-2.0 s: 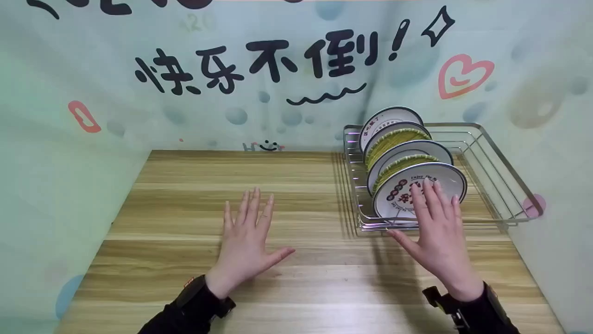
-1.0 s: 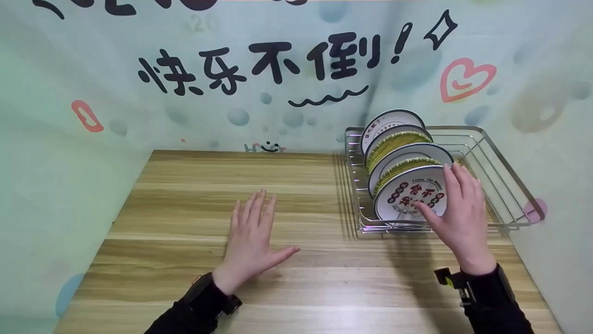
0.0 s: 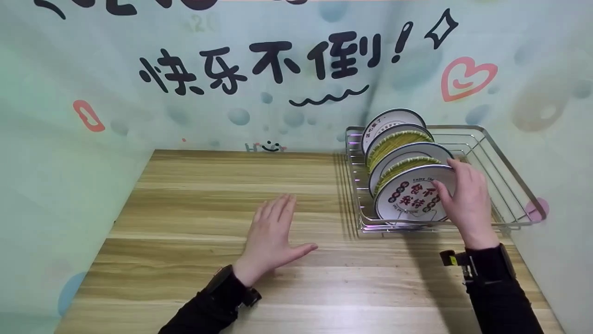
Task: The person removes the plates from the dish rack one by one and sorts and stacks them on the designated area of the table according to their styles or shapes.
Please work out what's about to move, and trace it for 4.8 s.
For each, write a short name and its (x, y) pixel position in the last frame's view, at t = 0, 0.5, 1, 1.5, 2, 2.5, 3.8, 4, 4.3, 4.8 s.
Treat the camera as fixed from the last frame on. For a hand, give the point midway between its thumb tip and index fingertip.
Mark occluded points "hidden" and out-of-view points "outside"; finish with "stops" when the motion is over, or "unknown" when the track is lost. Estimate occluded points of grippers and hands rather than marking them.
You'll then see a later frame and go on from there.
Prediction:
white plate with red characters: (419, 195) (418, 195) (419, 189) (421, 177) (414, 176) (392, 185) (363, 190) (356, 189) (345, 186) (318, 181)
left hand: (304, 214) (312, 212) (327, 212) (335, 211) (340, 204) (343, 197) (315, 191) (309, 191) (299, 187) (276, 188)
right hand: (441, 164) (446, 163) (451, 157) (460, 146) (459, 145) (436, 155) (408, 168) (402, 170) (395, 173) (388, 180)

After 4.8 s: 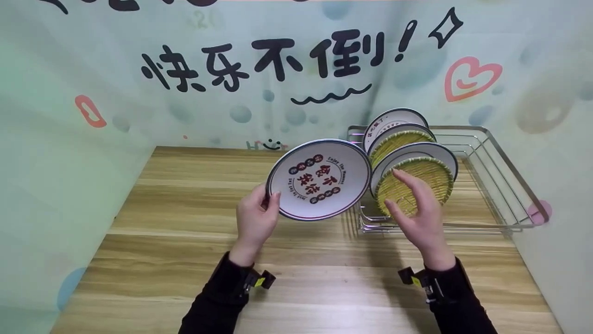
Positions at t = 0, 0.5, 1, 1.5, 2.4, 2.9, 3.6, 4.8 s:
white plate with red characters: (319, 180) (292, 177) (271, 173) (249, 172) (223, 169) (218, 171) (217, 175) (226, 170)
left hand: (277, 186) (256, 185) (239, 184) (219, 182) (199, 180) (197, 183) (195, 181) (196, 170)
right hand: (389, 180) (393, 189) (402, 193) (420, 186) (444, 165) (445, 155) (447, 154) (445, 140)

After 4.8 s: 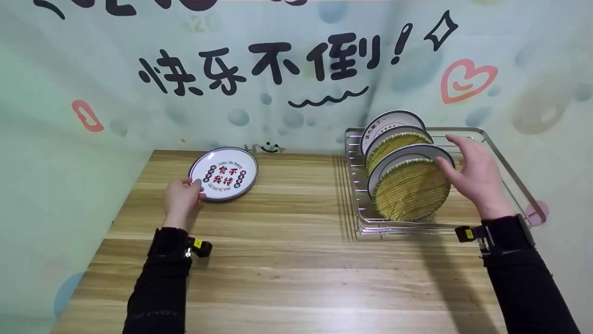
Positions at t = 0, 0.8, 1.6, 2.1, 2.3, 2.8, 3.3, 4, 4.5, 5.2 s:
white plate with black flower emblem: (410, 154) (410, 154) (411, 154) (411, 154) (411, 154) (414, 154) (417, 154) (414, 143) (401, 140) (369, 151)
left hand: (194, 174) (202, 176) (220, 180) (236, 183) (243, 185) (254, 187) (266, 184) (277, 185) (289, 181) (306, 170)
right hand: (442, 142) (437, 140) (434, 144) (436, 146) (435, 146) (438, 138) (450, 126) (455, 112) (442, 109) (411, 118)

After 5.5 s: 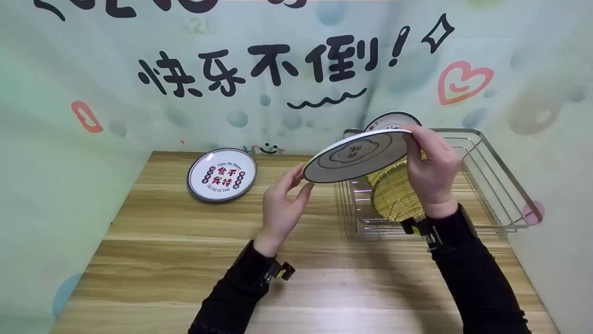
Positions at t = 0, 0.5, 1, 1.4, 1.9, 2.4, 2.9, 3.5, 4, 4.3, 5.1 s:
white plate with black flower emblem: (357, 156) (345, 164) (333, 171) (325, 175) (320, 180) (309, 178) (290, 174) (268, 173) (250, 173) (238, 170) (220, 170)
left hand: (308, 168) (300, 169) (287, 172) (279, 174) (275, 177) (266, 177) (251, 178) (233, 180) (218, 182) (210, 182) (197, 183)
right hand: (402, 125) (390, 136) (379, 148) (371, 159) (365, 169) (368, 175) (372, 184) (380, 192) (392, 194) (400, 192) (416, 185)

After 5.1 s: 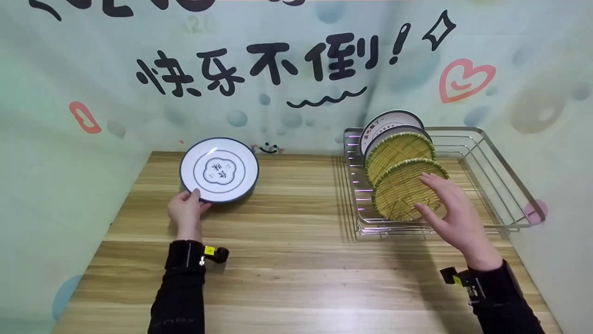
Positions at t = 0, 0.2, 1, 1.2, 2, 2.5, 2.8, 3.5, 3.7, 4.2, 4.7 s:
left hand: (196, 183) (195, 183) (194, 183) (195, 184) (192, 179) (197, 179) (203, 180) (223, 184) (230, 185) (243, 188) (257, 191)
right hand: (418, 185) (424, 177) (428, 173) (428, 172) (431, 161) (431, 157) stops

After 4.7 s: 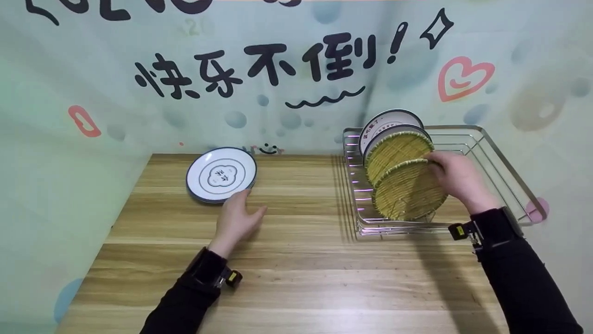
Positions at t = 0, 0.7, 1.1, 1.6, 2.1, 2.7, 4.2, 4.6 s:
round woven bamboo plate: (410, 189) (413, 187) (414, 181) (410, 174) (404, 168) (393, 166) (354, 179) (345, 181)
left hand: (256, 192) (267, 196) (272, 198) (281, 196) (289, 196) (296, 194) (314, 183) (302, 183)
right hand: (426, 155) (432, 154) (440, 149) (441, 145) (439, 139) (431, 137) (391, 150) (383, 156)

